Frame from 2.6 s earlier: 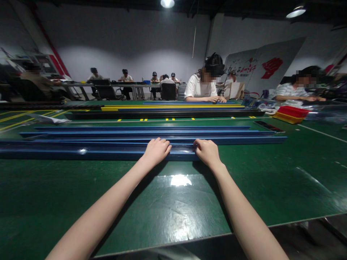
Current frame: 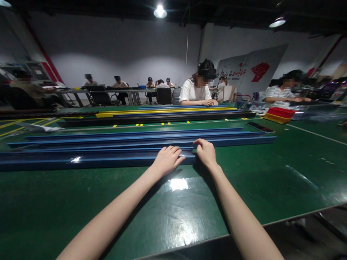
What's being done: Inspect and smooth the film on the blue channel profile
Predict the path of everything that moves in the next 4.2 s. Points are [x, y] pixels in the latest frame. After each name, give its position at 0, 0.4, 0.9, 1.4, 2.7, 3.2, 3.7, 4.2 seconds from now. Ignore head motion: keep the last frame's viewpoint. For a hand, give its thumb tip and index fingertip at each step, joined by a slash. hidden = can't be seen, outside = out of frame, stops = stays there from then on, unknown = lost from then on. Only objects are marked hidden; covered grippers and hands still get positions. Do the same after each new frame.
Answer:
left hand: [185, 158]/[182, 152] [185, 161]/[183, 154] [180, 160]/[180, 154] [181, 160]/[181, 154] [180, 160]/[180, 153] [180, 160]/[179, 154] [181, 160]/[177, 154] [180, 160]/[176, 157]
right hand: [200, 146]/[192, 144] [201, 146]/[196, 146] [198, 152]/[193, 151] [199, 152]/[194, 151] [196, 150]/[193, 149] [195, 151]/[197, 152] stops

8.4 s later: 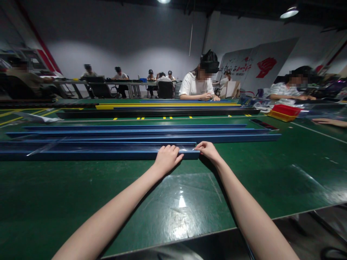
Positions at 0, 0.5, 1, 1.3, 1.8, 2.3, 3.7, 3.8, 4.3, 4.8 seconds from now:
right hand: [194, 150]/[196, 149] [193, 149]/[196, 149] [193, 149]/[196, 149] [193, 149]/[195, 149] [198, 150]/[198, 150] [196, 151]/[194, 152] [195, 150]/[195, 152] [195, 150]/[195, 152] [188, 152]/[191, 153] [189, 156]/[191, 153]

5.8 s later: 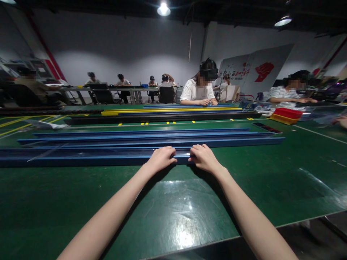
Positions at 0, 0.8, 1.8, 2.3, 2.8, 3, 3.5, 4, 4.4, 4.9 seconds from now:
long blue channel profile with clear film: [103, 157] [107, 156] [109, 155] stops
right hand: [190, 159]/[192, 158] [199, 158]/[202, 157] [191, 160]/[196, 158] [191, 159]/[191, 154] [191, 160]/[192, 156] [191, 159]/[192, 157] [190, 159]/[194, 158] [186, 160]/[189, 159] stops

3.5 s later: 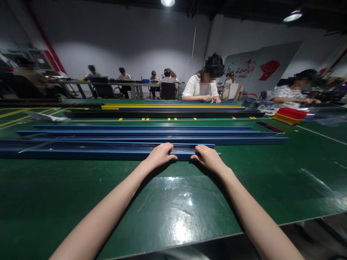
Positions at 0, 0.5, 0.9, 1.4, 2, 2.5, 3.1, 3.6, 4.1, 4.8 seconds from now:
right hand: [191, 156]/[195, 155] [187, 156]/[190, 156] [186, 156]/[189, 156] [187, 156]/[189, 156] [187, 156]/[189, 156] [186, 156]/[192, 155] [187, 156]/[190, 155] [188, 155]/[191, 156] [200, 155]/[203, 156] [189, 155]/[192, 156]

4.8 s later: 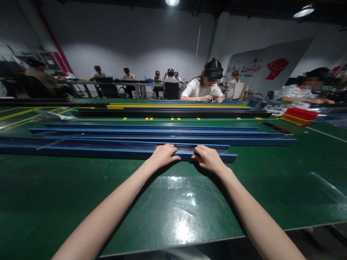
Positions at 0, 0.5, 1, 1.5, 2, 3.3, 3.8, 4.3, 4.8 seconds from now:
long blue channel profile with clear film: [119, 148] [121, 149] [124, 148] [125, 149] [124, 148] [124, 149] [126, 149] [129, 149] [129, 149]
right hand: [193, 156]/[195, 157] [199, 156]/[202, 157] [203, 155]/[206, 156] [198, 157]/[198, 154] [193, 157]/[193, 154] [192, 155]/[193, 157] [196, 155]/[198, 156] [203, 155]/[204, 157] [190, 155]/[192, 156]

